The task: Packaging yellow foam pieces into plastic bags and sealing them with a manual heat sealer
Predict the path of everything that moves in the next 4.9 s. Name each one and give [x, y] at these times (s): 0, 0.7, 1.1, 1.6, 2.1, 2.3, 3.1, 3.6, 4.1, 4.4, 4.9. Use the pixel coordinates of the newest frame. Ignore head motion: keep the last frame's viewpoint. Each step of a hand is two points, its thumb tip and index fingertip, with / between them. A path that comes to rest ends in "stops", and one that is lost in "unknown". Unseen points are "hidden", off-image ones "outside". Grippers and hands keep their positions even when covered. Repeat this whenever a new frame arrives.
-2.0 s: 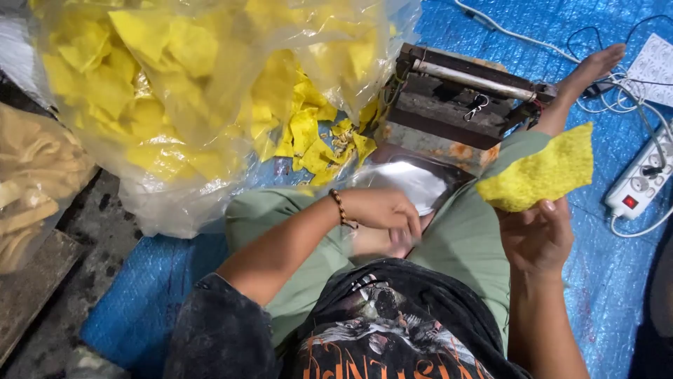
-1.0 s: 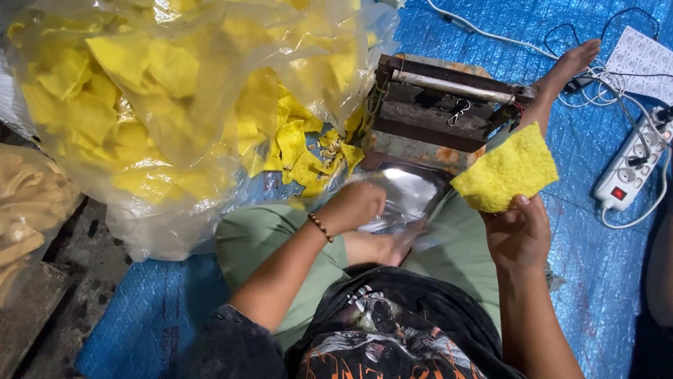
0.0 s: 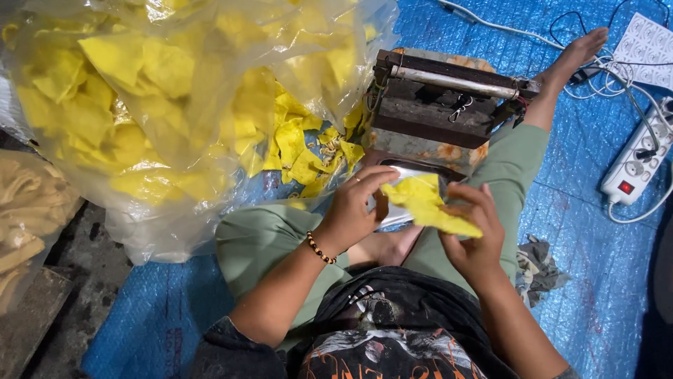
yellow foam piece: [429, 205] [407, 216] [405, 223] [390, 213] [355, 242] [339, 247] [290, 151] [316, 120] [357, 167] [368, 213] [389, 262]
clear plastic bag: [391, 216] [403, 219] [397, 214] [388, 206] [355, 234] [339, 232] [290, 144] [331, 103] [379, 157] [374, 206] [396, 247]
yellow foam piece: hidden hidden hidden hidden hidden hidden hidden hidden [400, 203] [500, 169] [445, 221]
left hand: [382, 197]/[400, 175] [403, 222]/[423, 201] [438, 294]/[417, 307] [408, 250]/[416, 244] [341, 230]/[349, 224] [303, 250]/[335, 216] [262, 153]/[267, 138] [300, 132]/[307, 110] [334, 169]/[351, 152] [350, 211]/[363, 194] [387, 235]/[394, 219]
right hand: [437, 214]/[443, 208] [411, 235]/[412, 223] [429, 225]/[438, 223] [419, 213]/[429, 215] [358, 132]/[353, 132] [312, 145]/[311, 142] [293, 142]/[289, 125] [327, 175]/[325, 158] [416, 207]/[416, 192] [525, 182]/[529, 161] [458, 215]/[436, 176]

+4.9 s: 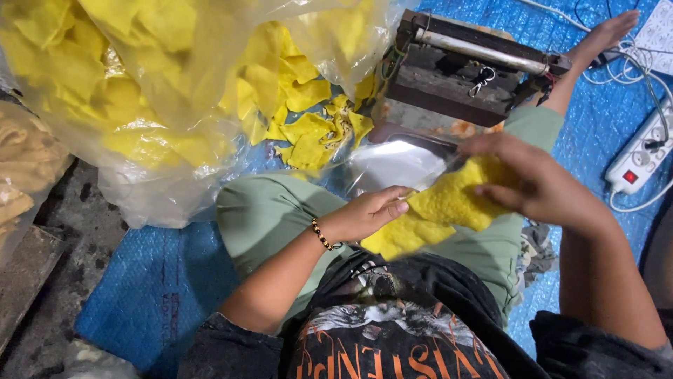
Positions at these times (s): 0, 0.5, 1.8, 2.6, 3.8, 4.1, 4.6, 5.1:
yellow foam piece: [402, 234] [395, 266] [430, 226] [423, 209] [435, 205] [435, 177] [443, 156] [443, 125]
clear plastic bag: [410, 219] [405, 251] [439, 214] [421, 193] [437, 198] [440, 172] [446, 155] [447, 115]
yellow foam piece: [466, 195] [431, 224] [447, 216] [427, 205] [437, 202] [438, 175] [445, 155] [446, 121]
left hand: [403, 207]/[409, 191] [405, 240]/[405, 232] [454, 140]/[478, 142] [416, 181]/[417, 138] [411, 160]/[409, 161] [396, 147]/[399, 142] [407, 140]/[415, 135] [426, 66]/[427, 69]
right hand: [480, 190]/[462, 147] [458, 213]/[452, 196] [491, 229]/[488, 223] [478, 187]/[474, 181] [498, 181]/[497, 183] [496, 176]/[502, 176] [488, 162]/[491, 159] [506, 87]/[505, 90]

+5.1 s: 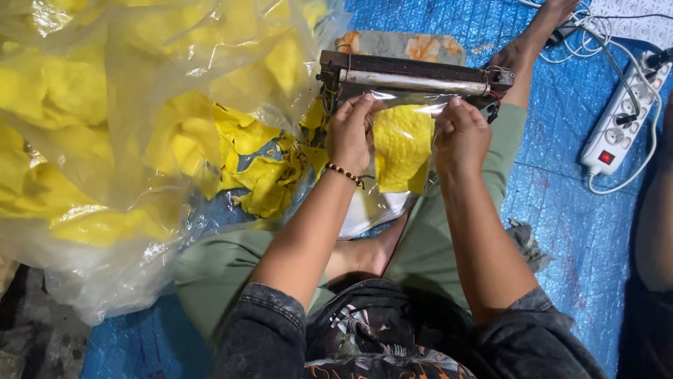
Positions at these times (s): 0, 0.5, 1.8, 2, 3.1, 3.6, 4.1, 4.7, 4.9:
yellow foam piece: [402, 149] [400, 145] [358, 288] [352, 294] hidden hidden hidden hidden hidden
clear plastic bag: [404, 139] [402, 137] [358, 284] [355, 285] hidden hidden hidden hidden hidden
yellow foam piece: [404, 145] [402, 141] [360, 285] [354, 292] hidden hidden hidden hidden hidden
clear plastic bag: hidden hidden hidden [372, 230] [367, 202] [371, 284] [341, 261] [300, 267] [301, 260]
left hand: [370, 95]/[372, 97] [369, 89]/[371, 91] [333, 278]/[323, 247] [326, 289]/[314, 262] [346, 206]/[344, 186] [352, 252]/[383, 235] [320, 257]/[317, 225] [305, 236]/[309, 231] [285, 227]/[292, 223]
right hand: [458, 99]/[458, 102] [458, 100]/[457, 101] [375, 320]/[372, 279] [374, 326]/[367, 284] [512, 261]/[518, 258] [371, 241]/[374, 245] [360, 259]/[352, 240] [274, 145]/[278, 128] [282, 130]/[286, 129]

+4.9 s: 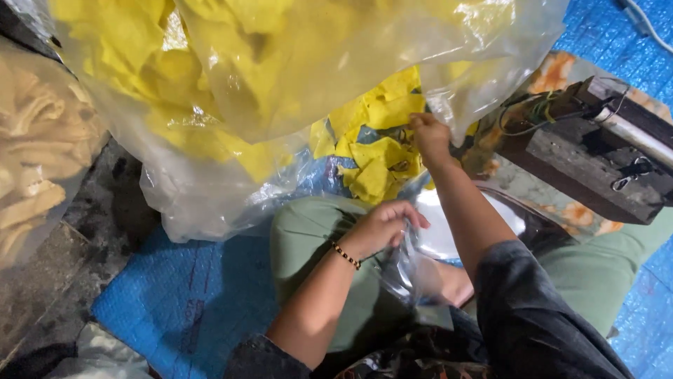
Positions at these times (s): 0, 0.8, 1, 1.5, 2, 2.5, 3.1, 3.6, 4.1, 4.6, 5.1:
clear plastic bag: [405, 265] [480, 270] [507, 287] [533, 299] [469, 315] [382, 281] [414, 270] [464, 293] [481, 321] [490, 341] [487, 372]
yellow foam piece: [393, 108] [547, 247] [570, 275] [548, 286] [483, 301] [381, 287] [408, 275] [460, 298] [481, 322] [493, 352] outside
yellow foam piece: [374, 168] [374, 168] [374, 168] [374, 168] [374, 168] [376, 169] [508, 172] [563, 259] [567, 291] [531, 299] [498, 348]
left hand: [403, 225]/[416, 226] [463, 260]/[485, 233] [500, 266]/[520, 235] [570, 319]/[592, 272] [446, 296]/[453, 281] [355, 285]/[360, 279] [390, 276]/[399, 254] [438, 285]/[450, 265] [471, 299]/[481, 279] [488, 343]/[488, 301] [511, 360]/[499, 323]
right hand: [413, 117]/[413, 117] [581, 274]/[621, 279] [599, 311]/[646, 332] [528, 299]/[555, 291] [542, 273]/[534, 271] [403, 139]/[399, 144] [547, 194]/[572, 173] [615, 280]/[650, 266] [626, 307]/[653, 300] [599, 311]/[603, 309] [526, 332]/[523, 307]

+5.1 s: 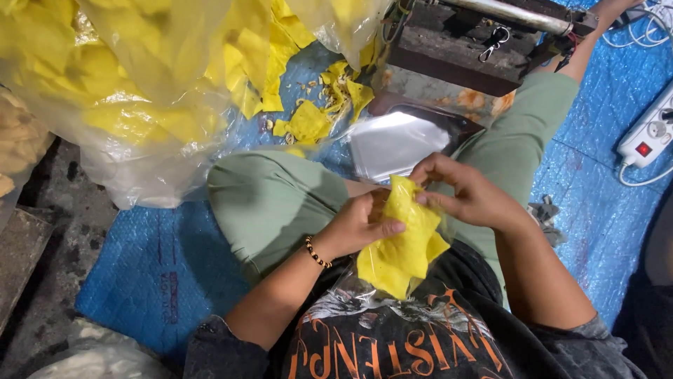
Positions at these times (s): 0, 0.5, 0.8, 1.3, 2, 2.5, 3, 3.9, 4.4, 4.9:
clear plastic bag: [397, 247] [404, 244] [406, 238] [406, 249] [414, 251] [422, 220] [418, 205] [410, 227] [406, 206] [393, 207]
yellow foam piece: [397, 261] [399, 258] [399, 253] [405, 258] [411, 261] [419, 226] [412, 215] [409, 233] [404, 219] [390, 215]
yellow foam piece: [406, 226] [414, 227] [416, 226] [417, 235] [424, 241] [434, 208] [430, 191] [418, 216] [411, 213] [396, 210]
left hand: [405, 225]/[404, 205] [415, 228]/[405, 193] [413, 224]/[405, 196] [411, 223]/[409, 208] [422, 235]/[409, 211] [429, 194]/[420, 171] [425, 167]/[423, 156] [417, 192]/[415, 170] [418, 166]/[425, 150] [398, 184]/[403, 141]
right hand: [419, 201]/[413, 180] [421, 233]/[417, 178] [418, 235]/[426, 177] [419, 240]/[427, 183] [419, 252]/[441, 196] [435, 204]/[461, 158] [433, 208]/[445, 147] [409, 222]/[417, 169] [427, 178]/[434, 175] [464, 180]/[470, 183]

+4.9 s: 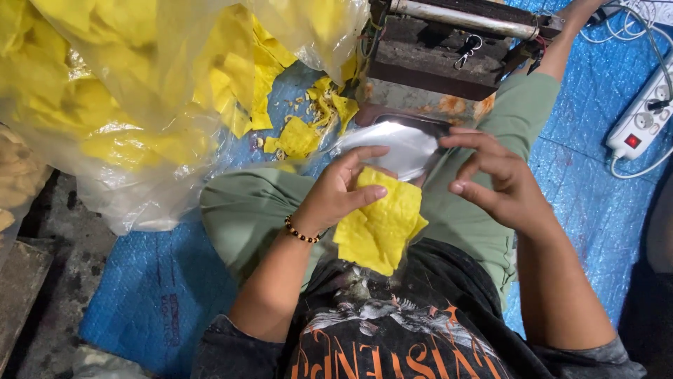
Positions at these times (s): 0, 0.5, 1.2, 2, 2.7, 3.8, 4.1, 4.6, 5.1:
clear plastic bag: [381, 216] [393, 198] [404, 186] [440, 92] [443, 91] [382, 207] [381, 221] hidden hidden
yellow foam piece: [379, 224] [391, 206] [402, 192] [429, 108] [433, 104] [380, 210] [376, 226] hidden hidden
yellow foam piece: [382, 219] [394, 203] [403, 190] [439, 99] [442, 96] [379, 207] [378, 224] hidden hidden
left hand: [383, 194]/[386, 150] [365, 165]/[371, 156] [361, 171]/[371, 159] [414, 38]/[414, 44] [417, 35]/[416, 39] [378, 189]/[366, 164] [367, 202]/[355, 191] [355, 168]/[355, 160] [362, 175]/[351, 154]
right hand: [448, 185]/[454, 188] [457, 173]/[444, 169] [459, 185]/[461, 180] [509, 61]/[508, 63] [510, 63]/[509, 63] [386, 240]/[398, 192] [395, 252]/[399, 213] outside [521, 253]/[534, 237]

